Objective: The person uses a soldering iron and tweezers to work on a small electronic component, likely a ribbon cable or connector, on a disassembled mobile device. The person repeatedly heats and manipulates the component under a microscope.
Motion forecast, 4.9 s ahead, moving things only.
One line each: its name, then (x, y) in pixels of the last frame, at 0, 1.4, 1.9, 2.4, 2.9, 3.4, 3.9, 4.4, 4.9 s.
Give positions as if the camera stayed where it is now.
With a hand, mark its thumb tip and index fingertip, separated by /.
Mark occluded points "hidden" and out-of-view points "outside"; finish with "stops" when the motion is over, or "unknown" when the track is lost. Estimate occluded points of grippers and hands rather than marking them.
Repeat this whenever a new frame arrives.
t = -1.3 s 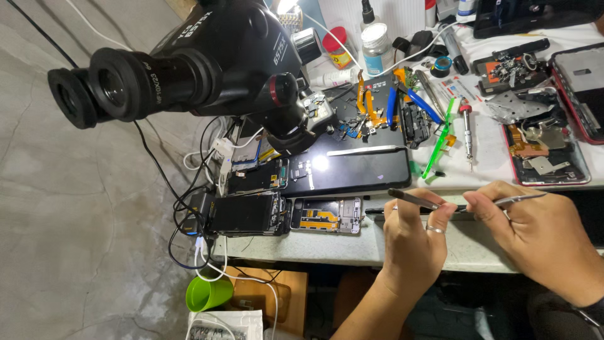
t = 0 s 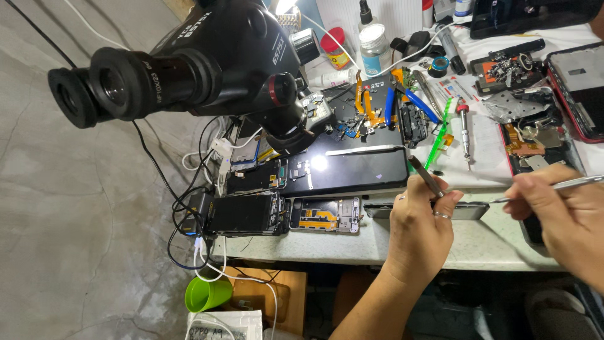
dark metal tweezers: (429, 180) (427, 194) (421, 195) (420, 190) (425, 189) (425, 180) (424, 180) (424, 183) (425, 186)
slim silver precision knife: (557, 186) (507, 204) (506, 203) (514, 201) (525, 199) (566, 188) (523, 197) (516, 203) (510, 209)
right hand: (523, 180)/(513, 191) (469, 202)/(474, 204) (469, 202)/(479, 205) (477, 196)/(480, 204) (485, 192)/(483, 205) (548, 177)/(531, 195) (500, 190)/(495, 206) (470, 253)/(470, 233) (480, 209)/(482, 207)

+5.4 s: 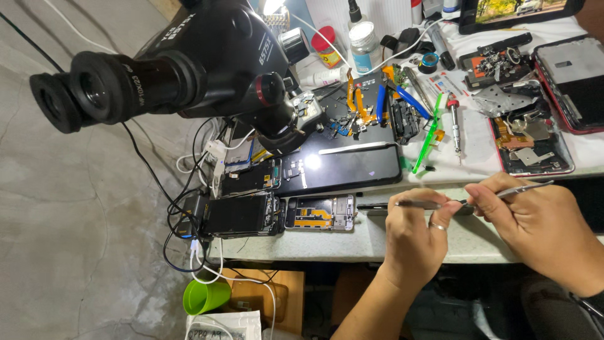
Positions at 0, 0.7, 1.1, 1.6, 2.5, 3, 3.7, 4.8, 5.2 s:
dark metal tweezers: (422, 204) (428, 191) (429, 192) (433, 194) (432, 196) (430, 193) (427, 179) (431, 187) (431, 187)
slim silver precision knife: (510, 192) (537, 184) (525, 200) (511, 239) (502, 220) (512, 194) (520, 185) (564, 208) (555, 219)
right hand: (469, 194)/(478, 203) (510, 184)/(501, 199) (495, 198)/(487, 202) (476, 231)/(480, 224) (477, 221)/(478, 212) (490, 189)/(488, 204) (490, 185)/(488, 209) (536, 209)/(520, 206) (523, 216)/(513, 209)

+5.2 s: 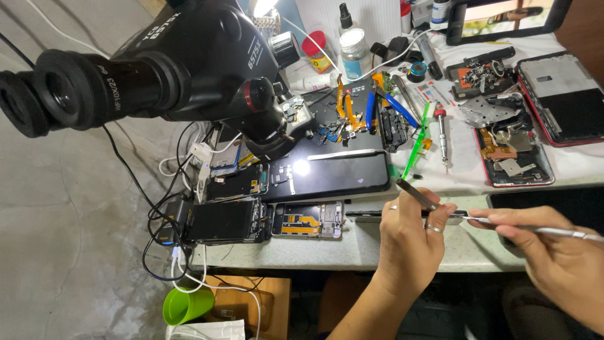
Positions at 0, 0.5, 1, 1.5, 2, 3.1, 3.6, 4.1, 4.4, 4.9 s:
dark metal tweezers: (419, 196) (421, 197) (417, 210) (423, 189) (423, 187) (421, 185) (421, 184) (428, 193) (429, 188) (428, 186)
slim silver precision knife: (538, 229) (530, 217) (524, 212) (533, 211) (532, 250) (528, 230) (530, 214) (529, 220) stops
right hand: (507, 226)/(498, 218) (491, 219)/(480, 215) (489, 216)/(479, 215) (493, 216)/(480, 213) (484, 239)/(483, 225) (490, 229)/(485, 217) (496, 217)/(485, 213) (490, 223)/(483, 218) (489, 228)/(485, 220) (489, 229)/(484, 223)

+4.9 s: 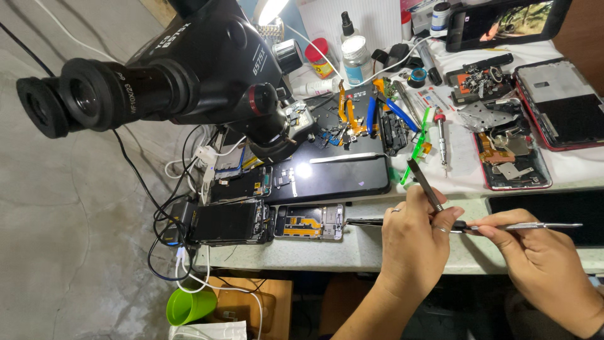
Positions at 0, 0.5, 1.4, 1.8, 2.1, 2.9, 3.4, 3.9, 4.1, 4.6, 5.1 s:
slim silver precision knife: (523, 226) (532, 240) (526, 224) (530, 224) (512, 221) (493, 205) (500, 207) (526, 205) (551, 204) (499, 211) (486, 265)
left hand: (458, 211)/(438, 201) (456, 206)/(436, 198) (456, 205)/(435, 195) (455, 205)/(436, 195) (455, 203)/(436, 194) (454, 199)/(435, 189) (455, 201)/(437, 191) (461, 205)/(440, 194) stops
right hand: (487, 230)/(482, 224) (493, 234)/(484, 221) (486, 225)/(485, 219) (491, 224)/(486, 220) (478, 224)/(480, 218) (470, 210)/(474, 213) (480, 220)/(479, 220) (492, 210)/(488, 217) (546, 195)/(534, 202) (475, 223)/(474, 210) (500, 253)/(486, 235)

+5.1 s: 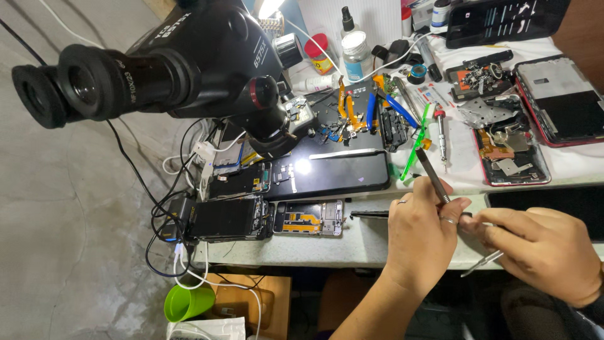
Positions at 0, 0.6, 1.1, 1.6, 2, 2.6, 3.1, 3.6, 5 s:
black phone frame with orange flex cable: (412, 215) (417, 212) (414, 212) (415, 205) (420, 201) (424, 206) (425, 207) (421, 205) (418, 203)
dark metal tweezers: (434, 178) (426, 194) (351, 210) (331, 246) (337, 230) (355, 232) (361, 229) (359, 231) (367, 169)
slim silver precision knife: (486, 260) (481, 252) (458, 249) (466, 216) (469, 185) (476, 192) (474, 195) (471, 194) (466, 194)
left hand: (463, 201)/(445, 192) (445, 202)/(433, 197) (392, 208)/(379, 205) (359, 221)/(350, 214) (369, 210)/(361, 205) (387, 213)/(366, 209) (393, 215)/(370, 212) (389, 213)/(367, 213) (389, 185)/(380, 162)
right hand: (500, 248)/(486, 231) (496, 246)/(466, 219) (455, 247)/(453, 226) (450, 222)/(458, 217) (458, 198)/(460, 201) (467, 205)/(464, 203) (464, 207)/(462, 206) (461, 206)/(458, 209) (452, 209)/(454, 211)

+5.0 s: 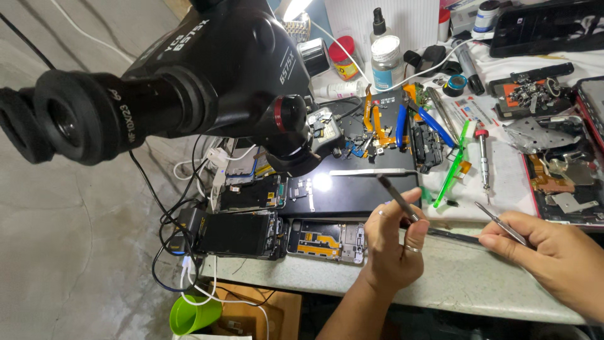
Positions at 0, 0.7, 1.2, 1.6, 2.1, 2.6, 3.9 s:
dark metal tweezers: (399, 199) (387, 191) (388, 190) (387, 191) (387, 192) (385, 195) (363, 241)
slim silver precision knife: (503, 225) (501, 221) (566, 239) (527, 247) (521, 253) (505, 266) (507, 233)
left hand: (424, 219)/(415, 193) (418, 212)/(405, 194) (420, 212)/(404, 194) (418, 212)/(402, 194) (419, 213)/(403, 196) (417, 216)/(402, 199) (399, 240)/(385, 229)
right hand: (487, 241)/(487, 243) (486, 235)/(487, 235) (541, 210)/(524, 200) (504, 251)/(485, 232) (499, 255)/(480, 236) (468, 264)/(462, 245) (461, 230)/(466, 232)

